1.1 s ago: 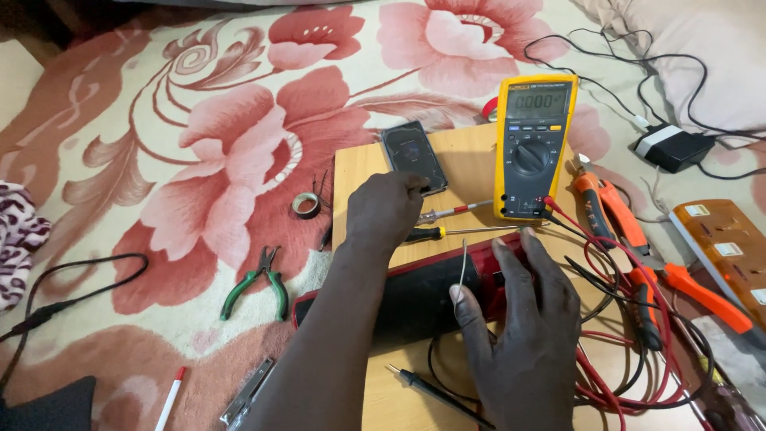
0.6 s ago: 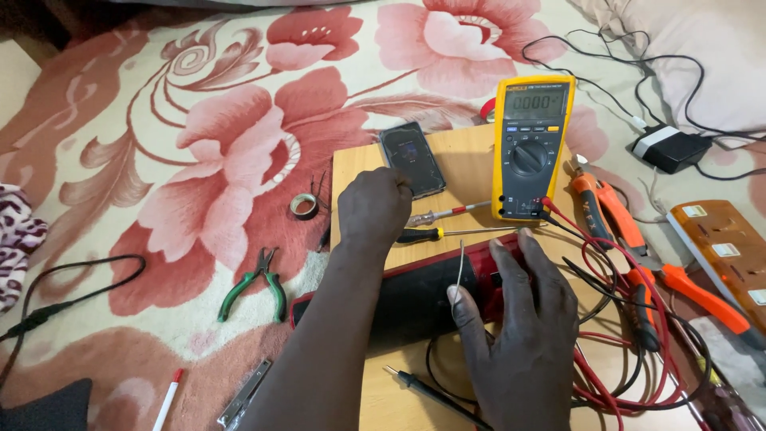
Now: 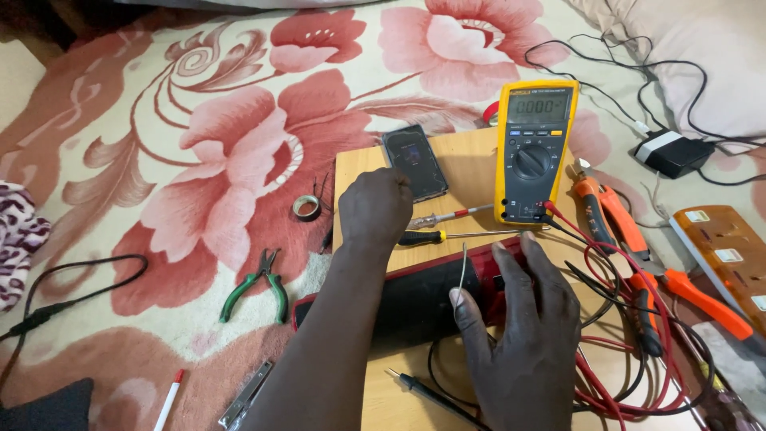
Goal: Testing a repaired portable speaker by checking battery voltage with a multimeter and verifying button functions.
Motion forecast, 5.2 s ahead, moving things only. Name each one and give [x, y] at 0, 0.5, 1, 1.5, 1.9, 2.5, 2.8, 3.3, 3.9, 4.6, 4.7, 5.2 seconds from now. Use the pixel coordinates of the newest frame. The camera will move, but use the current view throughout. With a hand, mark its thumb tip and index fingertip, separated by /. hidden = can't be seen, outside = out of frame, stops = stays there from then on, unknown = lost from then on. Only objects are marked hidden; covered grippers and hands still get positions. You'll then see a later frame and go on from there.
black and red cylindrical portable speaker: [415, 302] [416, 302] [415, 299] [415, 299] [425, 294] [431, 288] [433, 287] [432, 285] [433, 282] stops
left hand: [395, 190]/[407, 191] [407, 177]/[419, 166] [371, 302]/[346, 266] [338, 310]/[292, 303] [351, 299]/[291, 296] [356, 294]/[297, 295] [347, 293]/[301, 286] [346, 292]/[299, 285] [341, 292]/[306, 289] [346, 292]/[308, 284] [345, 291]/[306, 282] [355, 291]/[306, 284]
right hand: [462, 294]/[501, 248] [462, 297]/[503, 251] [463, 296]/[506, 250] [462, 298]/[504, 248] [478, 298]/[524, 250] [532, 302]/[562, 261] [553, 308]/[556, 266] [556, 298]/[563, 268] [557, 293]/[563, 266] [557, 289]/[564, 262] stops

